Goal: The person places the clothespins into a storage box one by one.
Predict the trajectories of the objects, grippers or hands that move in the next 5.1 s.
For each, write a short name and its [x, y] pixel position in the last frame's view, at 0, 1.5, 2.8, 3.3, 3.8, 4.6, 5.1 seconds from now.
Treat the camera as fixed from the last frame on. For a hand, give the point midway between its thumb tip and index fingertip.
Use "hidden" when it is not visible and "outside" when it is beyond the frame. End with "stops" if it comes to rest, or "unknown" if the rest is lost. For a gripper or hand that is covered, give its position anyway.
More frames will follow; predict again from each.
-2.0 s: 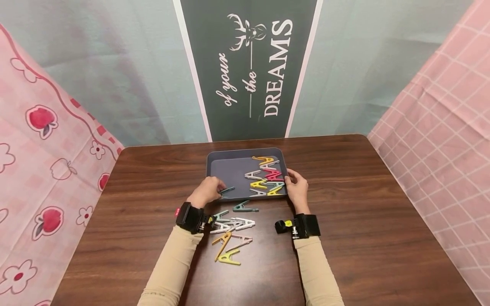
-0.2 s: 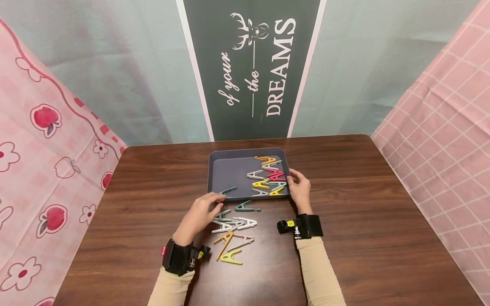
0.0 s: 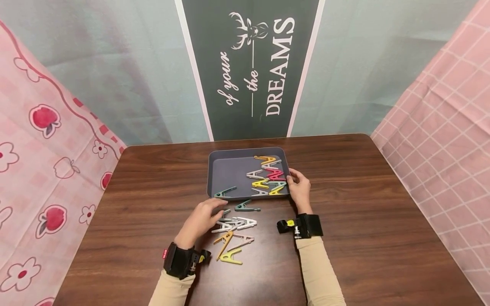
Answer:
light mint clothespin: [225, 215] [222, 216] [223, 211] [228, 206] [233, 197] [239, 189] [239, 188]
left hand: [229, 209] [228, 218] [230, 213] [234, 208] [239, 198] [243, 189] [244, 189]

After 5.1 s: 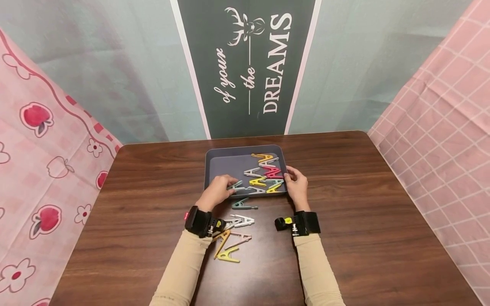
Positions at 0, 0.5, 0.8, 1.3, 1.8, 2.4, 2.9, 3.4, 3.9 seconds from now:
left hand: [242, 187] [242, 190] [241, 190] [241, 187] [242, 195] [245, 203] [243, 209] stops

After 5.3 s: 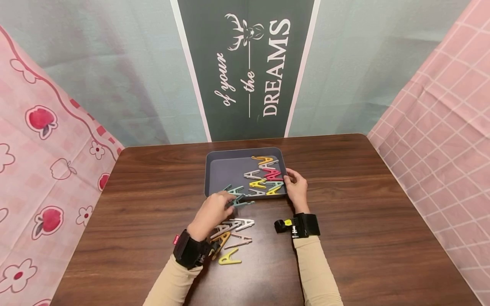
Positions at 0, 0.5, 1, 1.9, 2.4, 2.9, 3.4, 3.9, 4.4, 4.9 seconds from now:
dark teal clothespin: [240, 202] [232, 192] [228, 185] [221, 183] [223, 187] [223, 187] [221, 188] stops
left hand: [239, 204] [231, 195] [228, 188] [219, 186] [218, 190] [218, 191] [220, 191] [221, 194] [221, 200] [223, 216]

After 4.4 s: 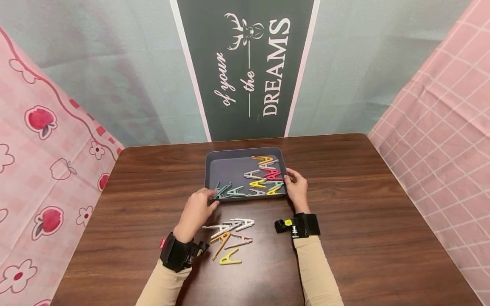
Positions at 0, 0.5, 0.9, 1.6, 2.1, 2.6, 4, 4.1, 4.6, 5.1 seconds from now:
white clothespin: [221, 229] [221, 229] [221, 229] [221, 229] [219, 228] [217, 226] [215, 188] [214, 187] [214, 181] [216, 178]
left hand: [221, 200] [223, 216] [224, 230] [222, 233] [222, 235] [220, 232] [221, 193] [221, 191] [221, 186] [223, 182]

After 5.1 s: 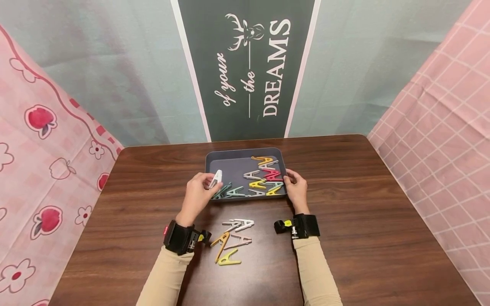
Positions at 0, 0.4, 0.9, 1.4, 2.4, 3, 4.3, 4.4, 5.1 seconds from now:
left hand: [222, 183] [223, 180] [223, 177] [225, 179] [225, 182] [221, 183] [222, 231] [223, 232] [225, 242]

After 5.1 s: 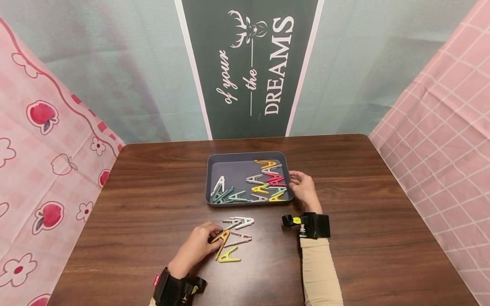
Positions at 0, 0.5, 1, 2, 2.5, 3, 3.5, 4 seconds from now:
orange clothespin: [223, 239] [223, 238] [222, 237] [209, 225] [217, 207] [219, 195] [221, 184] [220, 176]
left hand: [226, 240] [229, 243] [225, 245] [212, 230] [221, 212] [225, 199] [227, 187] [226, 179]

